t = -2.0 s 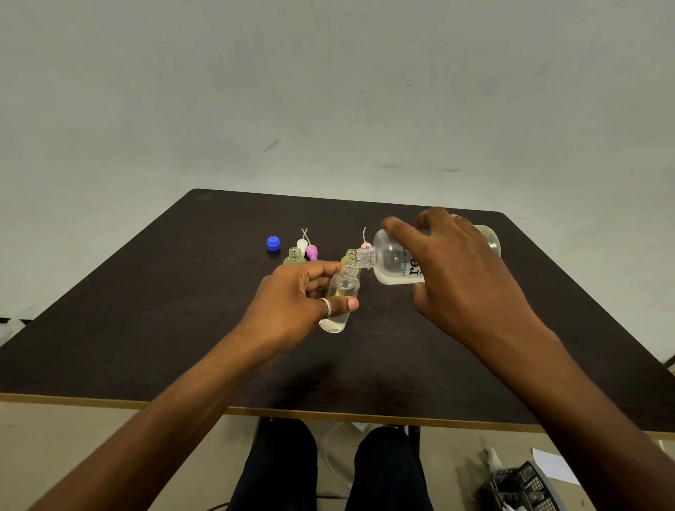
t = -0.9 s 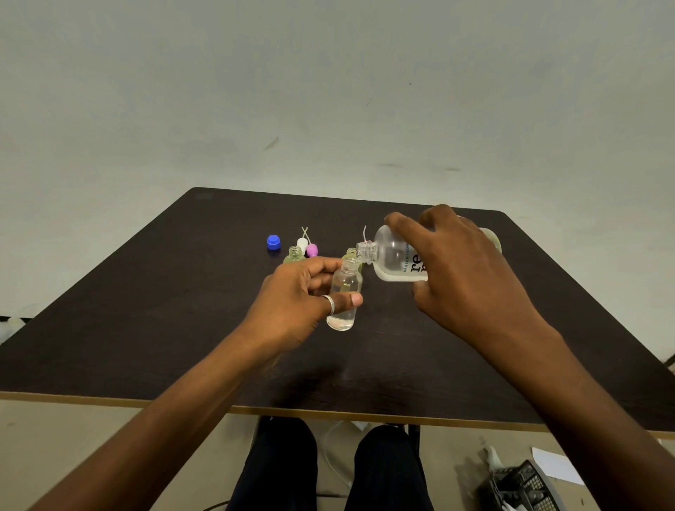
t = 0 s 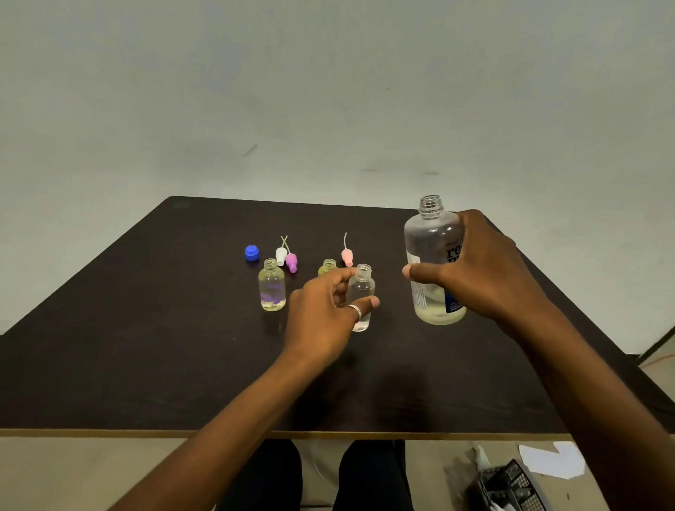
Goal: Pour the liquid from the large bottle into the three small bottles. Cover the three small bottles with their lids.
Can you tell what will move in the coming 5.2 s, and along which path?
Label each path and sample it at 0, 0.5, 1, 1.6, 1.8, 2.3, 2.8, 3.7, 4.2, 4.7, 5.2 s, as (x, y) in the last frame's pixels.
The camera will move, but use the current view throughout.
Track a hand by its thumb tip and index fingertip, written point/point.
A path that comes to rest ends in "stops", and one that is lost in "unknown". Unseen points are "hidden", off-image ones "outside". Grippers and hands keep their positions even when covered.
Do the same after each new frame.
large clear bottle with blue label: (436, 263) (450, 257) (451, 262) (446, 274) (445, 273) (446, 268) stops
small clear bottle: (361, 298) (378, 284) stops
white spray lid: (281, 255) (281, 255) (281, 255) (281, 255) (281, 255) (281, 255) (281, 255) (278, 255) (275, 251) (297, 221) (297, 193)
left hand: (374, 302)/(366, 271) (393, 284)/(376, 264) (396, 290)/(379, 265) (394, 291)/(380, 268) (394, 290)/(380, 266) (407, 317)/(361, 271) (311, 302)/(268, 261) (291, 289)/(259, 260) (286, 288)/(268, 265) (287, 285)/(270, 262) (291, 281)/(273, 259)
right hand: (405, 266)/(443, 223) (422, 259)/(459, 218) (423, 265)/(461, 228) (422, 276)/(460, 249) (419, 277)/(460, 250) (443, 267)/(500, 241) (316, 251)/(317, 237) (279, 266)/(271, 244) (273, 262)/(270, 248) (295, 223)/(285, 220) (292, 202)/(286, 193)

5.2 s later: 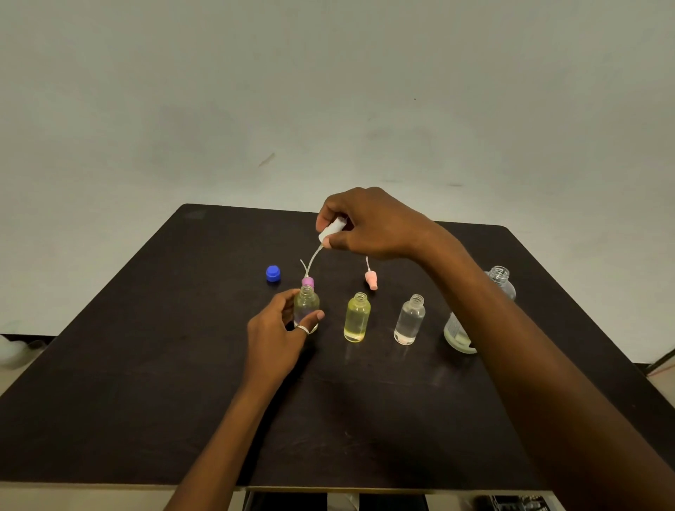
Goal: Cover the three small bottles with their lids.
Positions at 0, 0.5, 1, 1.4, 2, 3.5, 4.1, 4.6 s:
white spray lid: (332, 230) (312, 269) (307, 283) (308, 280) (307, 286) (307, 284) (306, 283) hidden
right hand: (328, 240)/(320, 229) (315, 278)/(299, 272) (311, 286)/(294, 286) (292, 288)/(312, 276) (308, 281)/(295, 268) (311, 289)/(292, 279) (303, 287)/(311, 281) (299, 274)/(315, 279)

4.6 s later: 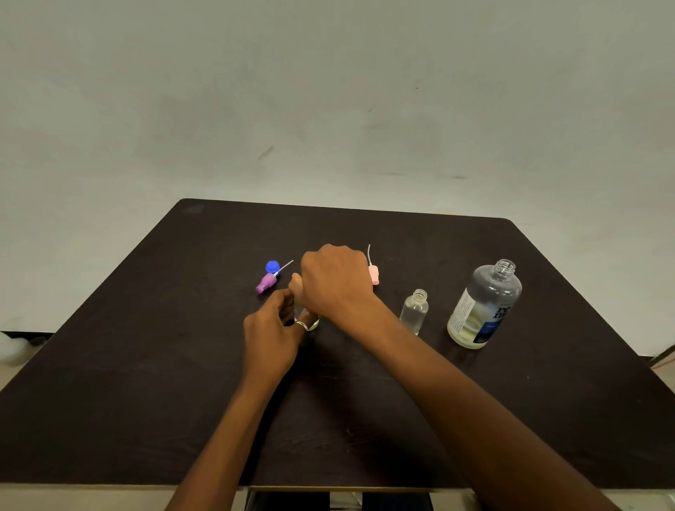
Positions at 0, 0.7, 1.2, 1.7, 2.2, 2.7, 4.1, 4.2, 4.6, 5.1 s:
purple spray lid: (267, 282) (267, 282) (267, 282) (255, 282) (244, 259) (336, 207) (364, 287) stops
left hand: (313, 315)/(300, 291) (309, 320)/(300, 293) (326, 315)/(301, 287) (321, 317)/(290, 283) (326, 313)/(288, 280) (329, 332)/(288, 292) (375, 318)/(363, 296) stops
right hand: (299, 269)/(315, 274) (299, 270)/(315, 276) (267, 274)/(266, 264) (266, 277)/(263, 276) (253, 262)/(255, 258) (338, 218)/(325, 196) (368, 287)/(352, 285) stops

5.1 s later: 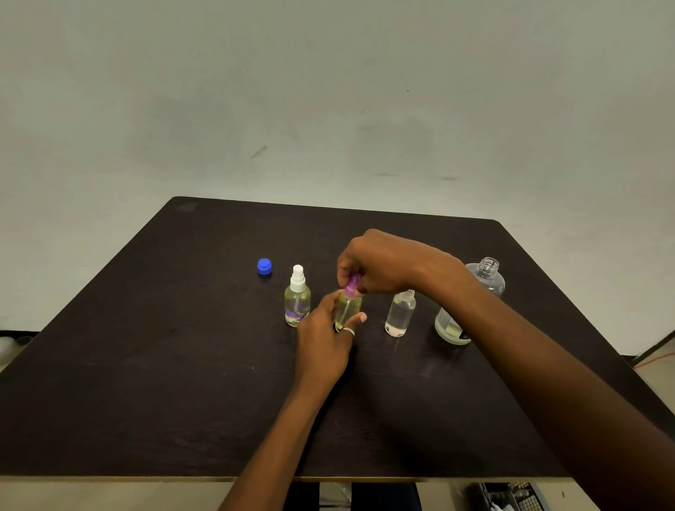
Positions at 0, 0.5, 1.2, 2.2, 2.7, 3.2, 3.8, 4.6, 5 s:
light pink spray lid: (362, 271) (362, 271) (362, 271) (362, 271) (362, 271) (362, 271) (362, 271) (376, 281) (409, 242)
left hand: (363, 313)/(350, 291) (363, 314)/(352, 300) (364, 314)/(351, 293) (352, 322)/(347, 302) (349, 315)/(345, 292) (370, 309)/(328, 279) (424, 333)/(391, 290) (411, 315)/(396, 288) (417, 312)/(405, 289)
right hand: (354, 285)/(343, 284) (334, 281)/(367, 278) (352, 291)/(344, 288) (338, 281)/(360, 285) (339, 275)/(355, 275) (345, 239)/(386, 265) (381, 253)/(379, 256) (372, 282)/(371, 279) (411, 246)/(402, 234)

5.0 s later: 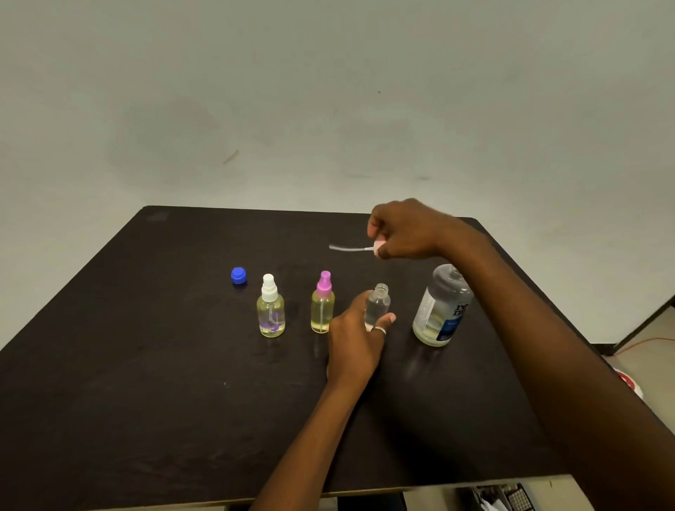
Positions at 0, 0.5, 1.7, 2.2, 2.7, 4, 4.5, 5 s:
light pink spray lid: (381, 245) (402, 237) (382, 282) stops
right hand: (383, 250)/(374, 238) (403, 247)/(389, 237) (370, 291)/(383, 286) (366, 280)/(380, 280) (368, 284)/(392, 283) (378, 293)/(372, 284) (382, 294)/(375, 287) (375, 292)/(380, 286)

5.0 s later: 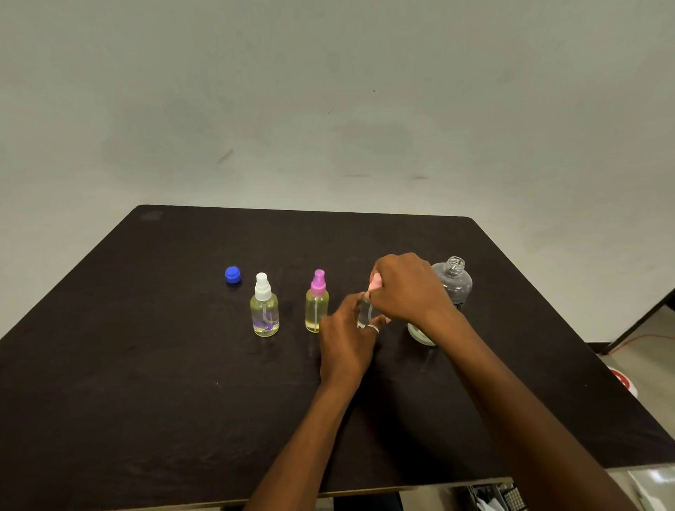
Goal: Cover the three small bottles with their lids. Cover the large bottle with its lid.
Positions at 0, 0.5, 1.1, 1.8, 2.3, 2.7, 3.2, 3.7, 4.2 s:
blue screw cap: (233, 275) (233, 275) (233, 275) (233, 275) (233, 275) (232, 277) (256, 242) (438, 236) (458, 258)
left hand: (381, 319)/(369, 297) (377, 317)/(366, 292) (393, 322)/(369, 298) (244, 323)/(227, 309) (247, 326)/(234, 303) (246, 325)/(235, 303) (243, 331)/(234, 313) (377, 357)/(372, 330) (468, 328)/(420, 283)
right hand: (369, 291)/(375, 285) (372, 288)/(374, 282) (369, 282)/(385, 267) (262, 249)/(264, 250) (243, 266)/(228, 259) (238, 282)/(227, 277) (260, 250)/(253, 237) (438, 247)/(426, 235) (463, 267)/(445, 254)

